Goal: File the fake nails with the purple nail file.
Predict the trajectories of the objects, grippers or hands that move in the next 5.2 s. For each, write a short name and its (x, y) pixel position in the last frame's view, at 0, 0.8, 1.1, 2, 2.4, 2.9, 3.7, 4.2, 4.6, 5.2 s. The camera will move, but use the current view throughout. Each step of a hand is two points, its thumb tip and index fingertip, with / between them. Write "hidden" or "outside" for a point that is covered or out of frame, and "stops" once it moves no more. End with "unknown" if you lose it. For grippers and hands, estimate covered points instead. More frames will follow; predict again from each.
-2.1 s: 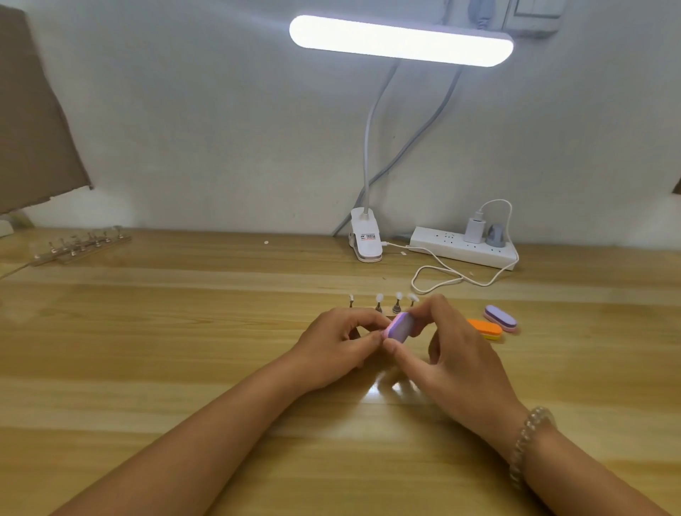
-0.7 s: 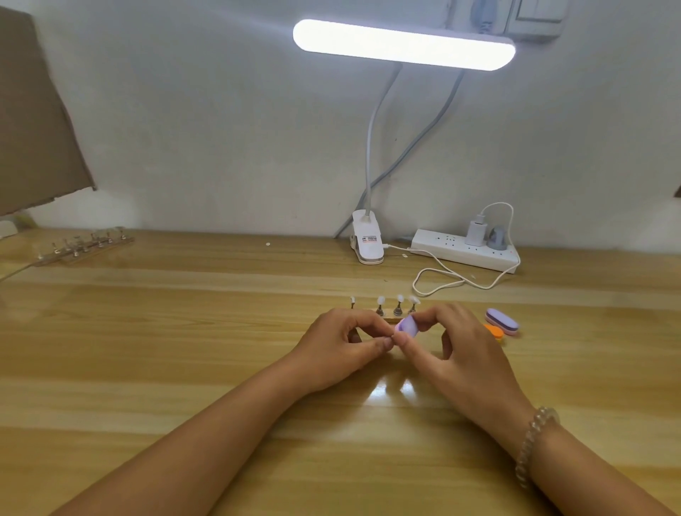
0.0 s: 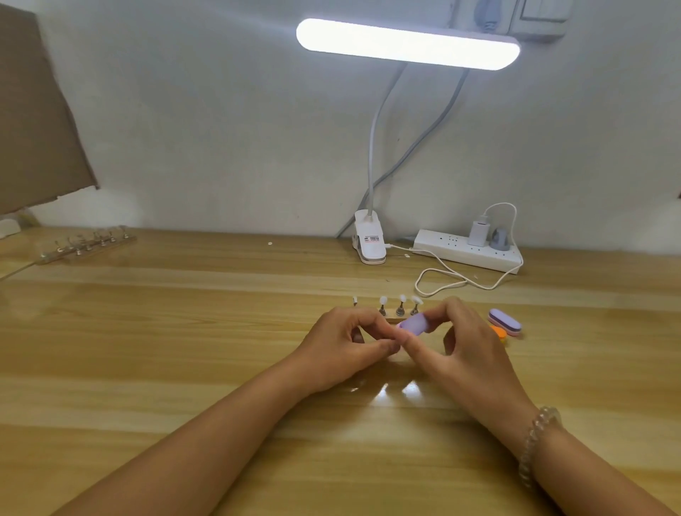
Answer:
purple and pink nail file block: (413, 325) (411, 319) (402, 329) (413, 326) (404, 331) (412, 324) (405, 327) (402, 330) stops
left hand: (397, 341)/(400, 341) (391, 332)/(400, 335) (386, 333)/(401, 340) (389, 334)/(400, 342) (383, 331)/(395, 340) stops
right hand: (397, 339)/(416, 331) (403, 331)/(411, 321) (389, 349)/(400, 321) (400, 336)/(414, 330) (393, 347)/(405, 335) (397, 339)/(412, 327) (394, 343)/(409, 325) (393, 350)/(404, 329) stops

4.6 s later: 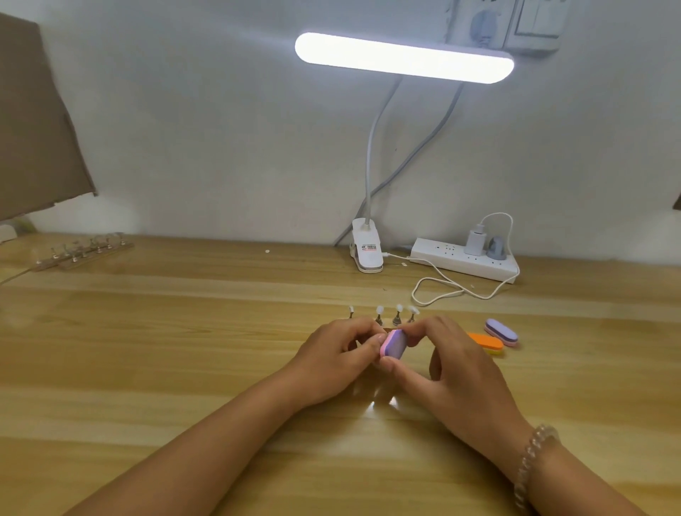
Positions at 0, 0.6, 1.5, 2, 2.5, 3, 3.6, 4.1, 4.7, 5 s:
purple and pink nail file block: (394, 345) (394, 342) (398, 347) (420, 330) (394, 340) (408, 327) (406, 332) (390, 350) (395, 355) (398, 355)
fake nail on metal peg: hidden hidden hidden (396, 340) (393, 338) (391, 335) (356, 292) (363, 306) (366, 312) (368, 313)
left hand: (382, 337)/(389, 352) (382, 340)/(395, 346) (388, 349)/(398, 351) (393, 342)/(400, 342) (388, 346)/(398, 344) (386, 340)/(393, 338) (361, 295)/(360, 293) (371, 308)/(362, 309) (378, 316)/(365, 311) (373, 315)/(367, 314)
right hand: (385, 366)/(397, 345) (385, 363)/(396, 341) (384, 364)/(407, 351) (407, 339)/(421, 334) (385, 357)/(399, 344) (392, 350)/(406, 324) (396, 340)/(407, 340) (380, 359)/(400, 355) (382, 365)/(405, 361) (385, 365)/(407, 364)

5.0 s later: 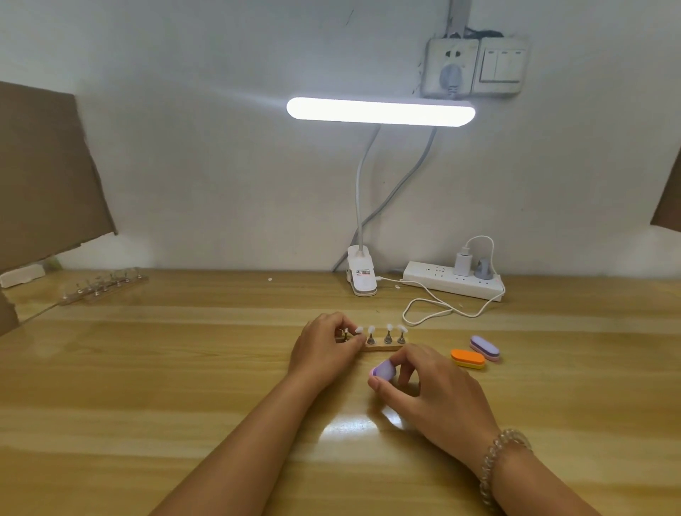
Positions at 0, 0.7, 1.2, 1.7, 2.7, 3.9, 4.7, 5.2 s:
purple and pink nail file block: (383, 371) (389, 363) (400, 355) (387, 359) (384, 363) (386, 364) (382, 373) (395, 358)
fake nail on metal peg: (346, 334) (346, 331) (349, 319) (374, 354) hidden hidden hidden hidden
left hand: (364, 335)/(358, 335) (347, 331)/(346, 330) (353, 325)/(359, 325) (373, 361)/(386, 365) (374, 366)/(391, 368) (375, 368)/(390, 371) stops
right hand: (371, 381)/(392, 380) (379, 376)/(392, 360) (391, 368)/(398, 348) (378, 374)/(387, 355) (376, 381)/(384, 358) (373, 382)/(398, 368) (371, 392)/(392, 373) (381, 374)/(399, 362)

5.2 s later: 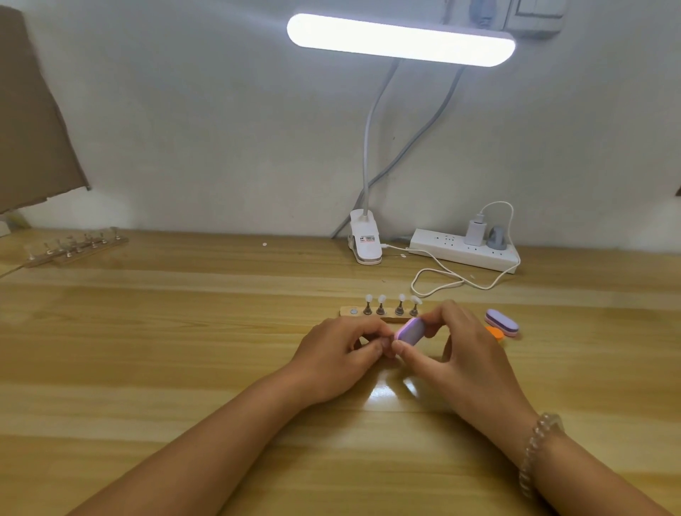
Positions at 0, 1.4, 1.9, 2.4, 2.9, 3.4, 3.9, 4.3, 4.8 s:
purple and pink nail file block: (410, 332) (398, 340) (401, 338) (408, 328) (396, 345) (406, 328) (400, 330) (412, 327) (403, 334)
right hand: (393, 349)/(414, 336) (386, 361)/(404, 337) (388, 362)/(404, 341) (395, 346)/(408, 330) (383, 370)/(405, 348) (394, 344)/(408, 328) (389, 348)/(405, 331) (394, 343)/(421, 334) (387, 351)/(417, 333)

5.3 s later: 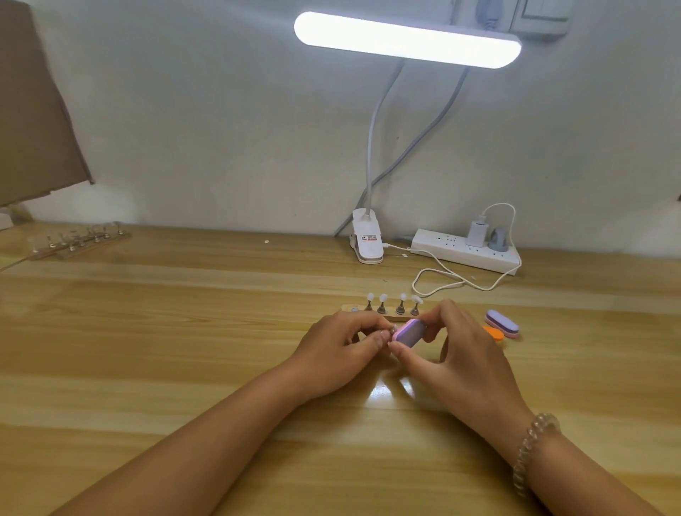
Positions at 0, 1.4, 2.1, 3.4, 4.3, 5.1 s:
purple and pink nail file block: (409, 333) (405, 334) (403, 334) (406, 326) (421, 320) (414, 325)
right hand: (390, 352)/(417, 336) (389, 352)/(413, 339) (387, 352)/(412, 340) (393, 342)/(406, 329) (426, 314)/(408, 323) (411, 328)/(412, 312)

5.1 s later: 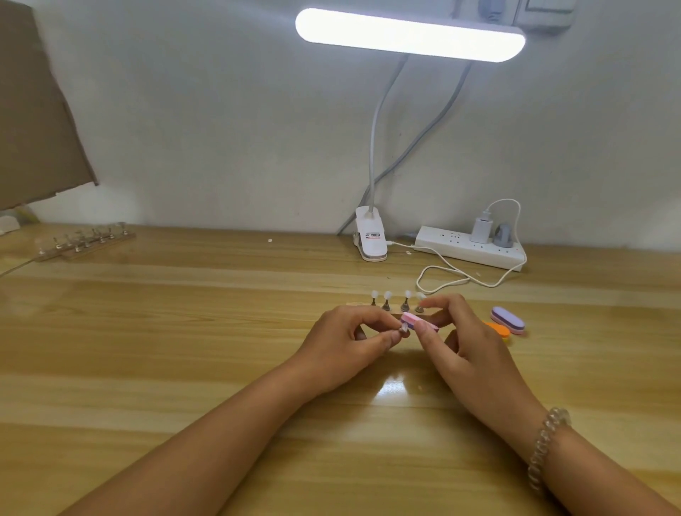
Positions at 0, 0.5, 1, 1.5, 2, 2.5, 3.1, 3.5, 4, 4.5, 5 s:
purple and pink nail file block: (419, 322) (414, 324) (407, 337) (413, 333) (422, 328) (424, 317) (413, 326) (424, 320) (416, 324) (401, 348) (416, 329)
left hand: (398, 336)/(408, 332) (391, 326)/(404, 326) (391, 341)/(405, 338) (394, 341)/(405, 333) (393, 340)/(405, 332) (395, 335)/(406, 335) (395, 333)/(408, 342) (391, 328)/(395, 329) (394, 330)/(402, 341) stops
right hand: (416, 325)/(417, 309) (411, 337)/(406, 309) (392, 349)/(419, 339) (396, 345)/(429, 338) (401, 336)/(438, 332) (412, 328)/(427, 314) (398, 341)/(411, 324) (405, 336)/(422, 307) (400, 347)/(419, 317) (385, 374)/(410, 340) (398, 352)/(419, 325)

